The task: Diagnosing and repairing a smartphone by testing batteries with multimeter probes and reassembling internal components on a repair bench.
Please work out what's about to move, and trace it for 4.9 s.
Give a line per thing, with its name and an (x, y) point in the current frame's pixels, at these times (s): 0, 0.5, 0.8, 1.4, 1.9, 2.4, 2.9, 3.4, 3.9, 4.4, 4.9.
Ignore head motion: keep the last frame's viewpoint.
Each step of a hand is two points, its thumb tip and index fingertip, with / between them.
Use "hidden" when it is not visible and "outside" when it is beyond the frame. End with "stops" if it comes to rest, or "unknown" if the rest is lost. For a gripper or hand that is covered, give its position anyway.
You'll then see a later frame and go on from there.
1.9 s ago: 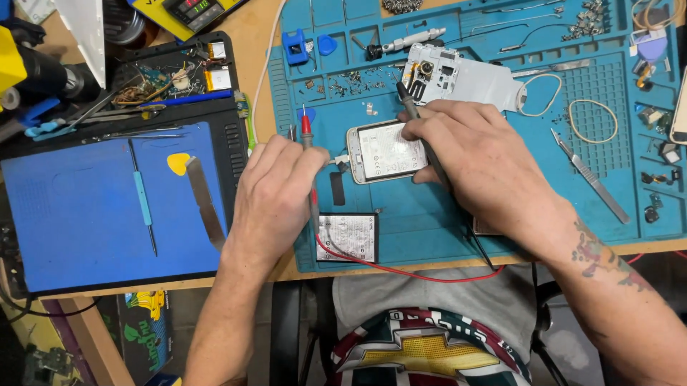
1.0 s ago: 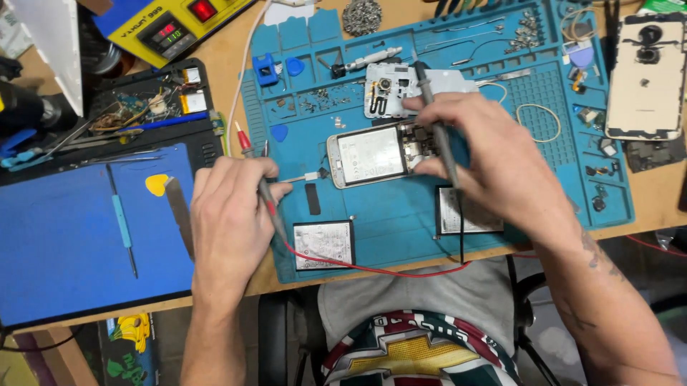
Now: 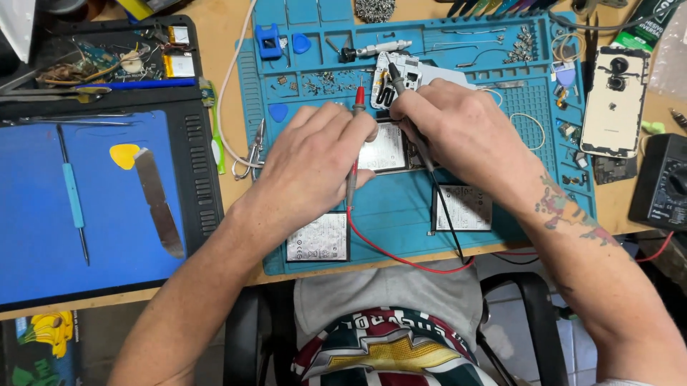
red multimeter probe: (355, 145) (355, 144) (355, 145) (354, 150) (386, 182) (397, 111) (386, 84) (401, 101) (410, 99) (409, 96) (400, 105)
black multimeter probe: (412, 120) (401, 116) (409, 116) (420, 99) (542, 125) (468, 136) (455, 131) (538, 107) (515, 108) (507, 107) (503, 107)
opened smartphone: (386, 147) (385, 148) (387, 149) (397, 150) (419, 138) (426, 146) (408, 146) (409, 164) stops
phone battery with white label: (381, 147) (381, 148) (382, 149) (382, 150) (397, 163) stops
left hand: (367, 181)/(361, 141) (366, 179)/(358, 139) (367, 182)/(362, 141) (368, 184)/(362, 144) (416, 185)/(406, 170) (431, 122)/(430, 113) (417, 86)/(410, 103) (430, 103)/(424, 117) (433, 110)/(424, 104) (432, 110)/(424, 105) (428, 108)/(419, 120)
right hand: (406, 115)/(407, 113) (410, 118)/(407, 121) (413, 116)/(397, 107) (402, 114)/(408, 94) (509, 134)/(522, 115) (458, 143)/(440, 117) (446, 140)/(434, 117) (520, 114)/(480, 117) (505, 114)/(471, 123) (496, 116)/(462, 124) (495, 114)/(455, 124)

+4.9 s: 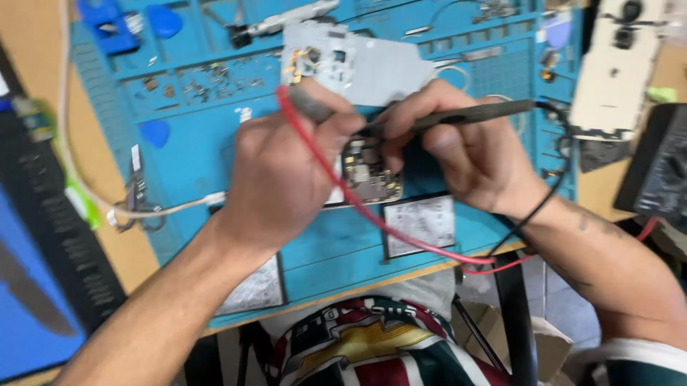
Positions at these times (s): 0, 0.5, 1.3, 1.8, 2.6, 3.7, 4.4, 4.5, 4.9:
red multimeter probe: (317, 110) (285, 135) (285, 139) (394, 231) (572, 231) (512, 140) (452, 158) (457, 159) (417, 173)
black multimeter probe: (456, 116) (456, 141) (461, 147) (563, 131) (580, 168) (527, 89) (454, 110) (458, 110) (402, 131)
opened smartphone: (349, 174) (349, 174) (349, 174) (349, 174) (349, 174) (349, 174) (349, 174) (349, 174) (325, 181)
thin metal pry tool: hidden hidden hidden (409, 146) hidden (384, 102) (331, 113) (298, 118) (183, 141)
left hand: (355, 114)/(347, 128) (318, 116)/(323, 131) (322, 123)/(326, 131) (417, 192)/(415, 178) (362, 102)/(370, 120) (334, 84)/(336, 103) (264, 113)/(262, 115) (241, 119)/(230, 121) (196, 139)/(185, 151)
right hand: (440, 139)/(396, 132) (466, 159)/(391, 160) (474, 164)/(395, 163) (524, 141)/(490, 109) (630, 224)/(573, 166) (474, 137)/(474, 128) (417, 151)/(422, 145) (416, 155)/(420, 147) (374, 226)/(383, 170)

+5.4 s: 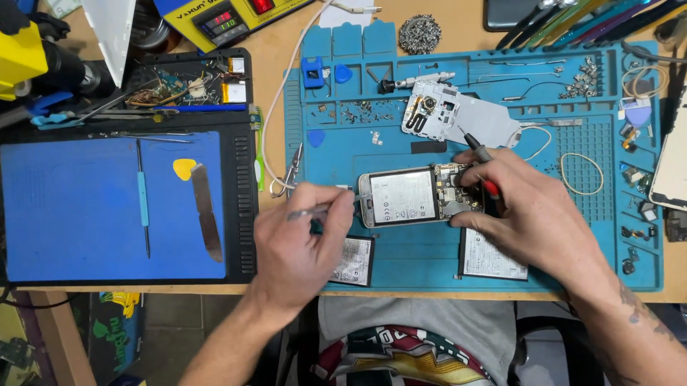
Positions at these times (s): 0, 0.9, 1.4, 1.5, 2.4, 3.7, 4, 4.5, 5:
red multimeter probe: (494, 193) (491, 195) (489, 197) (492, 198) (490, 200) (507, 243) (498, 260) (540, 259) (477, 300)
black multimeter probe: (484, 158) (486, 158) (487, 160) (489, 161) (487, 164) (502, 203) (501, 221) (539, 216) (475, 262)
opened smartphone: (419, 195) (418, 194) (419, 196) (420, 196) (418, 190) (416, 172) stops
phone battery with white label: (403, 197) (401, 197) (404, 199) (405, 200) (389, 237) (412, 247) (426, 248) (439, 255) (427, 255)
phone battery with white label: (494, 255) (494, 255) (494, 255) (494, 255) (494, 255) (494, 255) (492, 251) (512, 238) (529, 224)
thin metal pry tool: (322, 209) (357, 228) (308, 204) (306, 202) (319, 199) (374, 225) (382, 220) (393, 214) (372, 226)
left hand: (349, 198)/(344, 200) (367, 222)/(361, 221) (312, 198)/(326, 200) (307, 197)/(324, 199) (322, 195)/(338, 203) (389, 251)/(396, 253) (393, 245)/(403, 251) (414, 250)/(421, 252) (370, 238)/(380, 234)
right hand: (452, 226)/(468, 185) (450, 222)/(470, 188) (450, 222)/(477, 193) (451, 222)/(477, 191) (451, 217)/(468, 185) (464, 262)/(477, 207) (461, 269)/(485, 226) (509, 261)/(524, 221) (492, 282)/(461, 257)

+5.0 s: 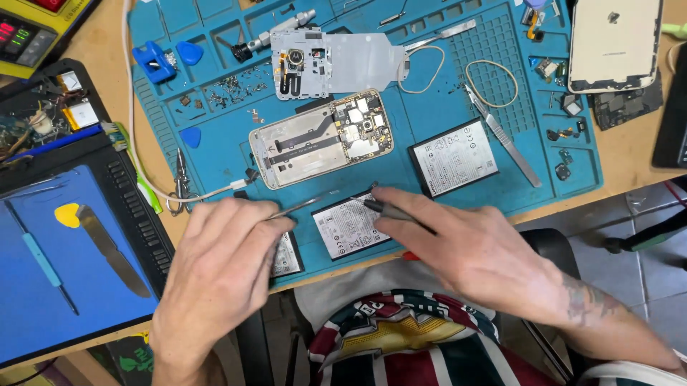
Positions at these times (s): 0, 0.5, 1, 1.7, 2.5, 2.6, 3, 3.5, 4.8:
red multimeter probe: (412, 256) (402, 279) (392, 303) (487, 311) (486, 226) (467, 230) (409, 209) (412, 218) (520, 208)
black multimeter probe: (403, 217) (366, 230) (395, 252) (379, 249) (315, 193) (306, 198) (305, 198) (311, 203) (319, 201)
thin metal pry tool: (290, 210) (296, 193) (249, 209) stops
left hand: (276, 230)/(285, 222) (261, 210)/(283, 204) (340, 291)/(334, 281) (357, 242)/(349, 229) (363, 193)/(363, 185) (362, 194)/(363, 188) (353, 181)/(358, 180) (357, 183)/(363, 181) (363, 180)/(364, 186)
right hand: (426, 232)/(386, 217) (390, 247)/(361, 234) (406, 285)/(379, 265) (470, 300)/(433, 305) (492, 224)/(461, 233) (482, 229)/(440, 227) (405, 227)/(394, 213) (391, 221)/(396, 217) (499, 240)/(484, 171)

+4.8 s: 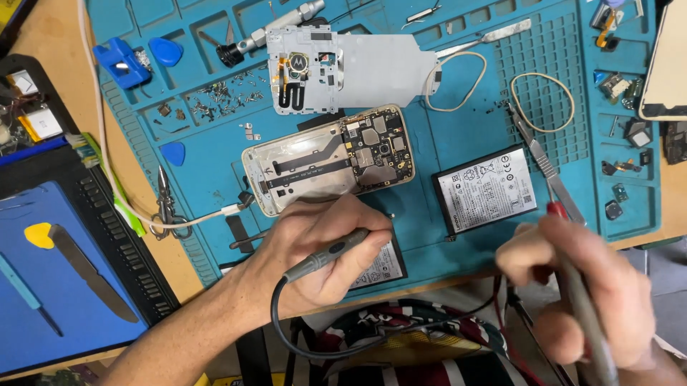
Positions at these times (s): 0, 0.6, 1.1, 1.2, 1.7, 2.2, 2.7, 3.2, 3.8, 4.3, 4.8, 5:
red multimeter probe: (576, 289) (507, 205) (492, 209) (492, 210) (494, 210) (441, 216) (430, 218) (432, 220) (445, 219) (492, 328) hidden hidden
black multimeter probe: (327, 254) (374, 226) (395, 229) (393, 231) (388, 235) (296, 236) (286, 205) (286, 207) (299, 209) (411, 332) (372, 294) (385, 304)
left hand: (381, 234)/(381, 233) (381, 240)/(376, 224) (391, 237)/(378, 217) (389, 238)/(376, 222) (384, 238)/(374, 228) (362, 234)/(367, 230) (357, 214)/(354, 215) (361, 218)/(357, 217) (369, 226)/(366, 214) outside/(429, 379) (333, 359)/(353, 344) (336, 354)/(341, 356)
right hand: (550, 333)/(529, 227) (460, 233)/(441, 200) (444, 233)/(433, 207) (444, 233)/(432, 208) (448, 233)/(433, 207) (406, 242)/(395, 218) (402, 240)/(414, 216) (405, 243)/(413, 219) (418, 241)/(415, 220) (518, 366)/(485, 353) (457, 353)/(422, 344) (493, 245)/(484, 189)

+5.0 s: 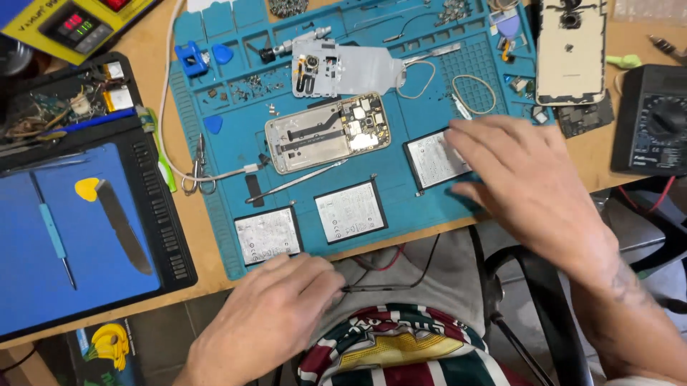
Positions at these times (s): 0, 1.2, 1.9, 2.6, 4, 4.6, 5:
phone battery with white label: (440, 158) (301, 135) (315, 142) (317, 150) (314, 150) (324, 147) (327, 149)
left hand: (326, 290)/(330, 292) (271, 114)/(277, 113) (306, 120)/(303, 118) (317, 152)/(302, 121) (333, 168)/(312, 124) (349, 143)/(357, 135) (349, 143)/(357, 143)
right hand: (454, 197)/(441, 143) (376, 168)/(383, 139) (372, 157)/(378, 140) (374, 156)/(376, 139) (387, 139)/(382, 138) (387, 131)/(381, 132) (387, 132)/(379, 133)

